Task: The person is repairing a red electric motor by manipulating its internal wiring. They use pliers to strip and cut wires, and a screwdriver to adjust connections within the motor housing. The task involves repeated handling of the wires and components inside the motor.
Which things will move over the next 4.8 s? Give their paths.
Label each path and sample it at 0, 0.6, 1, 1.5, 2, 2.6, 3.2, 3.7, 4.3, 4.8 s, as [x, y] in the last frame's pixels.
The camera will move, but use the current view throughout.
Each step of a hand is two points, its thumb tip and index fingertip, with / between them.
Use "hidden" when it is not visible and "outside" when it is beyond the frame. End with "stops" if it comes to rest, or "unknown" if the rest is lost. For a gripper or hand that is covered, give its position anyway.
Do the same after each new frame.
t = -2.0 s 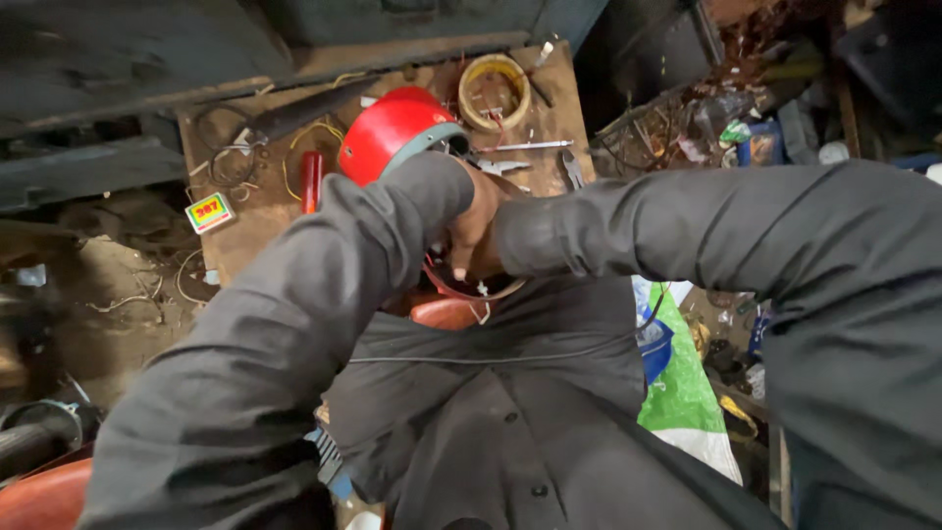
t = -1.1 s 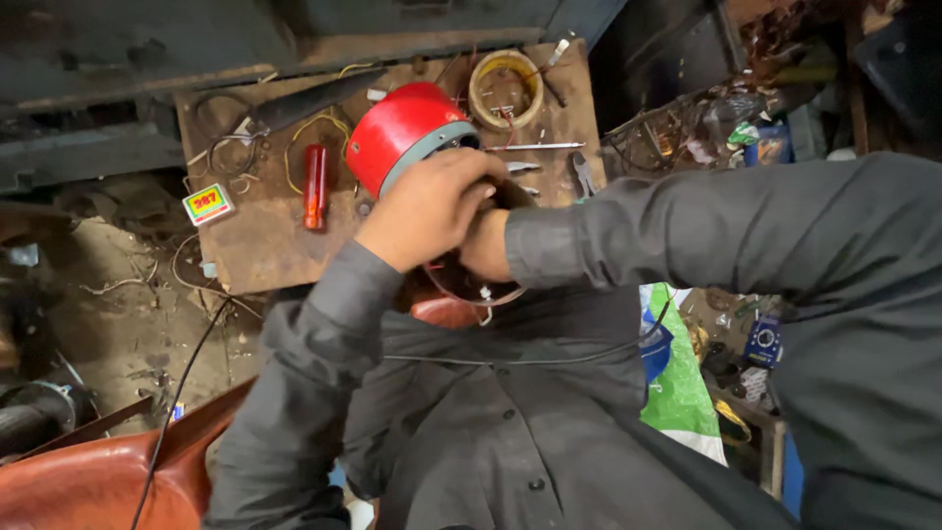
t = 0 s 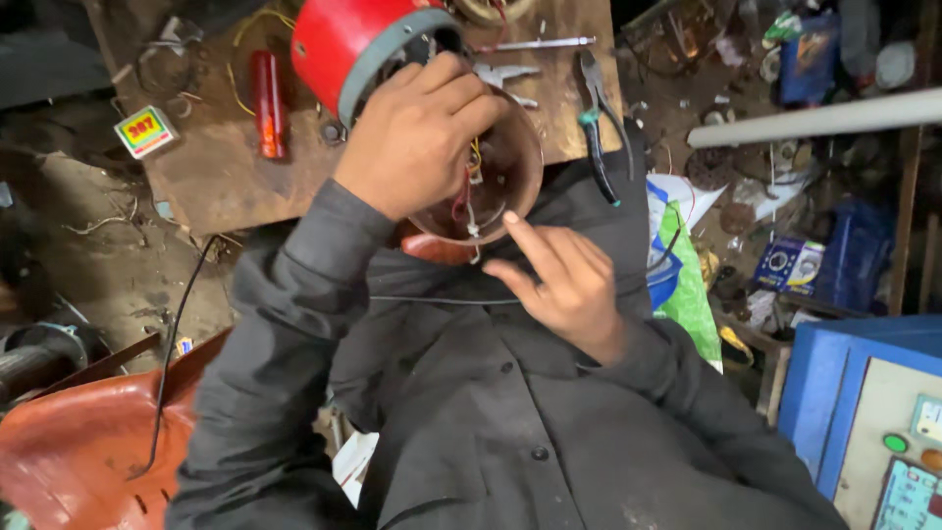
bunch of red and yellow wires: [469, 177] [466, 187] [464, 193] [464, 198] stops
left hand: [469, 135]/[494, 111] [479, 186]/[487, 157] [466, 153]/[472, 147] [470, 150]/[480, 136] [469, 149]/[465, 151] [467, 156]/[458, 152] [474, 152]/[463, 154] [482, 150]/[470, 150] [487, 138]/[476, 141] [490, 131]/[481, 135]
right hand: [494, 260]/[516, 213] [503, 230]/[520, 195] [501, 232]/[517, 198] [501, 235]/[517, 203] [501, 238]/[517, 206] [504, 239]/[517, 208] [504, 239]/[517, 208] [503, 239]/[519, 208] [522, 244]/[528, 202] [587, 49]/[593, 20]

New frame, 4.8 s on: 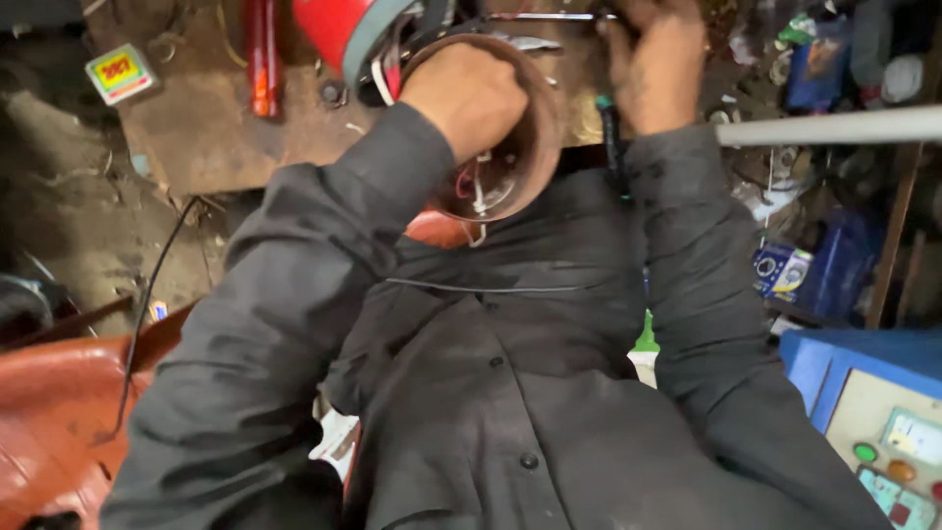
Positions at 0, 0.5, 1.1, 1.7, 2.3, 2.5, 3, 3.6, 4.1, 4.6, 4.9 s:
round metal motor cover: [480, 130] [492, 131] [501, 135] [511, 142] [506, 150] [509, 145] [495, 128] [490, 131] [466, 135] [486, 129] [484, 127]
thin metal screwdriver: [552, 16] [582, 52] [644, 126] [523, 124] [516, 119] [519, 117] [521, 104] [518, 105] [498, 111] [512, 106] [517, 103]
bunch of red and yellow wires: [467, 180] hidden hidden hidden [463, 176] [464, 177] [463, 176] [458, 165] [451, 150] [456, 146] [458, 144]
left hand: [499, 104]/[489, 107] [496, 93]/[490, 98] [496, 90]/[497, 90] [508, 96]/[505, 100] [508, 95]/[504, 97] [504, 96]/[500, 98] [504, 100]/[500, 99] [490, 112]/[477, 116] [449, 124]/[462, 95] [485, 102]/[479, 105] [470, 110]/[455, 107]
right hand: [608, 26]/outside [640, 22]/[651, 1] [725, 115]/[736, 81] [533, 121]/[549, 101] [533, 114]/[545, 97] [534, 110]/[544, 94] [539, 96]/[537, 74] [535, 100]/[535, 74] [532, 96]/[528, 73] [533, 98]/[531, 74] [536, 96]/[537, 73]

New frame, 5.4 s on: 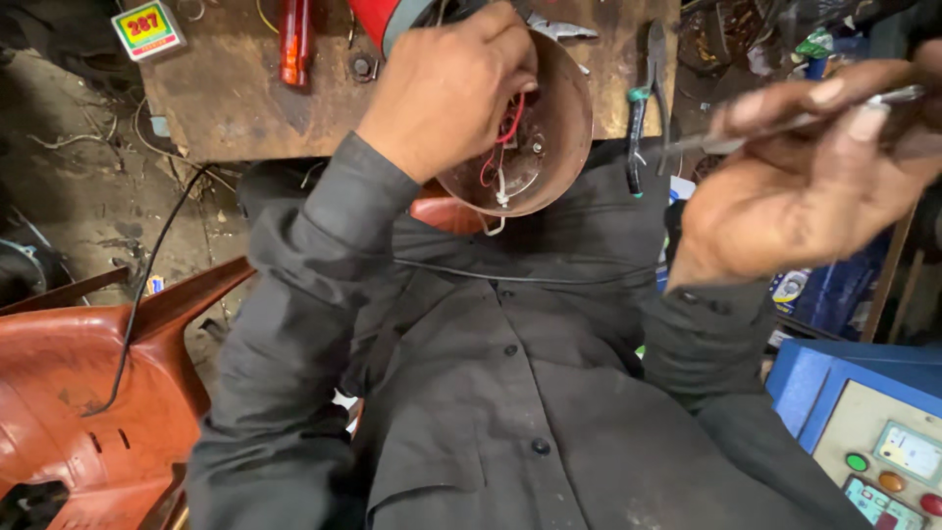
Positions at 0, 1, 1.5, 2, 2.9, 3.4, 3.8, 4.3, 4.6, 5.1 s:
round metal motor cover: [512, 127] [499, 148] [494, 145] [494, 143] [511, 141] [516, 131] stops
bunch of red and yellow wires: [508, 130] [511, 95] [502, 104] [502, 102] [517, 149] [535, 146] [520, 156] [503, 168] [494, 174] hidden
left hand: [527, 80]/[513, 69] [507, 123]/[525, 4] [489, 78]/[494, 66] [482, 66]/[480, 55] [512, 112]/[515, 100] [533, 124]/[533, 103] [527, 120]/[517, 113] [519, 99]/[515, 95] [522, 118]/[520, 94] [513, 114]/[511, 105]
right hand: [801, 102]/[844, 47] [530, 76]/[540, 61] [548, 76]/[549, 44] [520, 91]/[523, 73] [554, 215]/[551, 172] [557, 202]/[559, 174] stops

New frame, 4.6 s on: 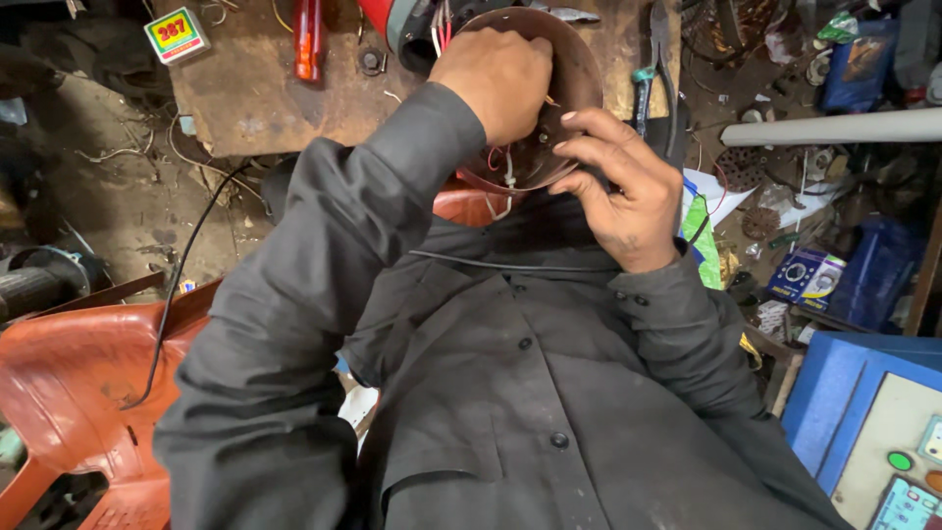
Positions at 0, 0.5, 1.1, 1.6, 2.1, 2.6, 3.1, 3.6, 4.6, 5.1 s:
left hand: [526, 94]/[524, 70] [518, 91]/[516, 82] [513, 81]/[513, 78] [519, 74]/[515, 74] [519, 74]/[513, 77] [518, 75]/[513, 78] [519, 77]/[512, 77] [516, 80]/[513, 76] [510, 89]/[509, 80] [510, 97]/[507, 82]

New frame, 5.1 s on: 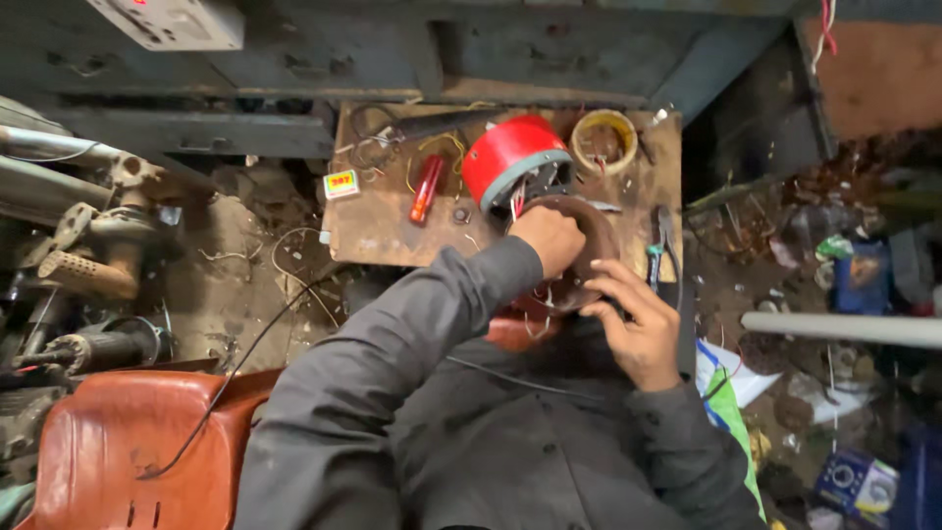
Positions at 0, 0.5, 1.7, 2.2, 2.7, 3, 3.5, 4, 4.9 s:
thin metal screwdriver: hidden hidden [714, 324] [610, 236] [603, 242] [606, 243] [597, 239] [594, 243] [605, 231]
right hand: [593, 301]/[596, 283] [591, 303]/[590, 285] [714, 322]/[747, 297] [616, 230]/[619, 217] [619, 242]/[613, 229] [623, 242]/[613, 227] [618, 238]/[604, 224] [620, 237]/[604, 227] [605, 235]/[609, 214]

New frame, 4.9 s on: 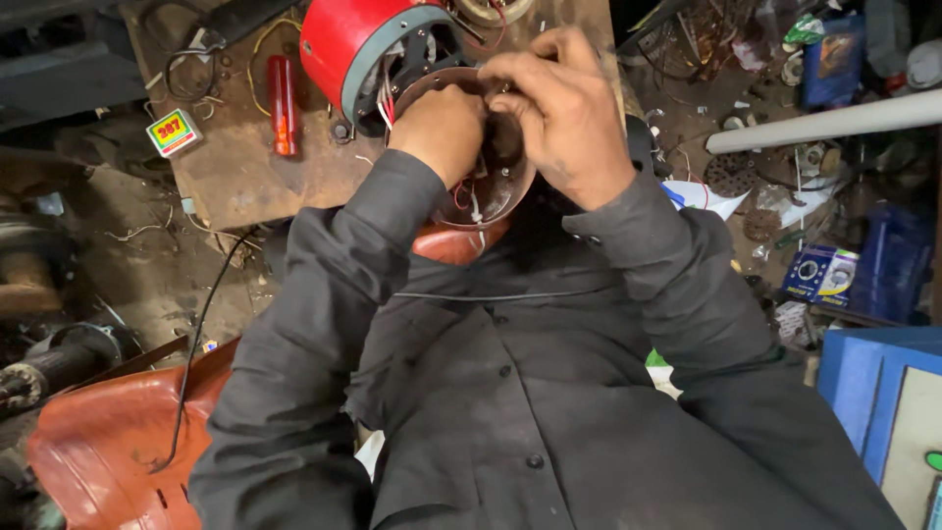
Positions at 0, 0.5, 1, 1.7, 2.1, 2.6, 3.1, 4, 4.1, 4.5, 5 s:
round metal motor cover: [468, 150] [465, 145] [466, 144] [473, 142] [474, 142] [447, 141] stops
thin metal screwdriver: [493, 94] [492, 92] [488, 96] [483, 101] [489, 115] [481, 118] [485, 112] [477, 117] [476, 117] [465, 113] [463, 102]
left hand: [470, 118]/[469, 123] [469, 115]/[471, 119] [474, 115]/[480, 121] [476, 114]/[479, 116] [475, 121]/[476, 124] [469, 182]/[417, 124] [503, 229]/[380, 127] [510, 217]/[385, 118] stops
right hand: [495, 100]/[490, 68] [484, 102]/[482, 50] [470, 104]/[488, 43] [491, 94]/[509, 77] [496, 98]/[510, 83] [499, 96]/[511, 80] [503, 80]/[505, 59] [492, 80]/[496, 63] [489, 82]/[493, 65] [475, 84]/[482, 64] [466, 71]/[458, 27]

